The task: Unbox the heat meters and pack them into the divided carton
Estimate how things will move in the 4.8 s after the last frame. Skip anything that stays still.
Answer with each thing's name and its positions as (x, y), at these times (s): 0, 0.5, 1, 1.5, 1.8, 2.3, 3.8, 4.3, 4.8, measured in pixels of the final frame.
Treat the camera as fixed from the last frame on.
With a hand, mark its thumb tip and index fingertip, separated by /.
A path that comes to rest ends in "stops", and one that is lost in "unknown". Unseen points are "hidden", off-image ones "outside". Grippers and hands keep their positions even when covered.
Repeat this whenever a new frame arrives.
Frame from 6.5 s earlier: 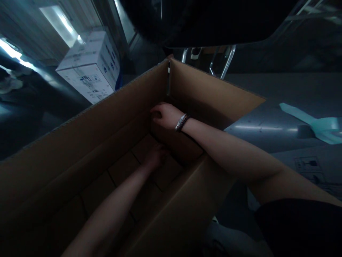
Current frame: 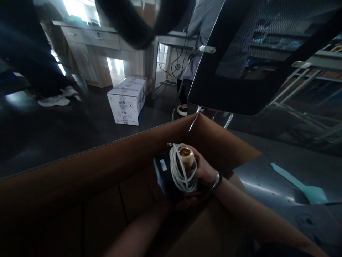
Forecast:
small brown cardboard box: hidden (185, 193) (185, 182) (176, 184) (176, 185) (175, 186) (202, 168) (200, 168) (199, 170)
heat meter with brass body and coiled white cable: (176, 170) (193, 167) (187, 166) (182, 163) (182, 165) (188, 179) hidden hidden hidden
right hand: (186, 176)/(181, 147) (201, 166)/(189, 149) (185, 164)/(181, 157) (184, 163)/(184, 154) (180, 163)/(182, 157) (183, 165)/(176, 162) (241, 149)/(237, 141) unknown

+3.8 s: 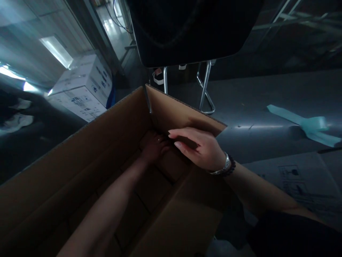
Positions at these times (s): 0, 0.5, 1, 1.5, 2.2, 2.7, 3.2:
small brown cardboard box: (168, 157) (157, 165) (158, 167) (166, 158) stops
left hand: (171, 150)/(171, 144) (151, 176)/(154, 160) (160, 166)/(163, 152) (164, 145)/(162, 137) (173, 144)/(173, 146) (172, 146)/(174, 146) (174, 147)/(177, 148)

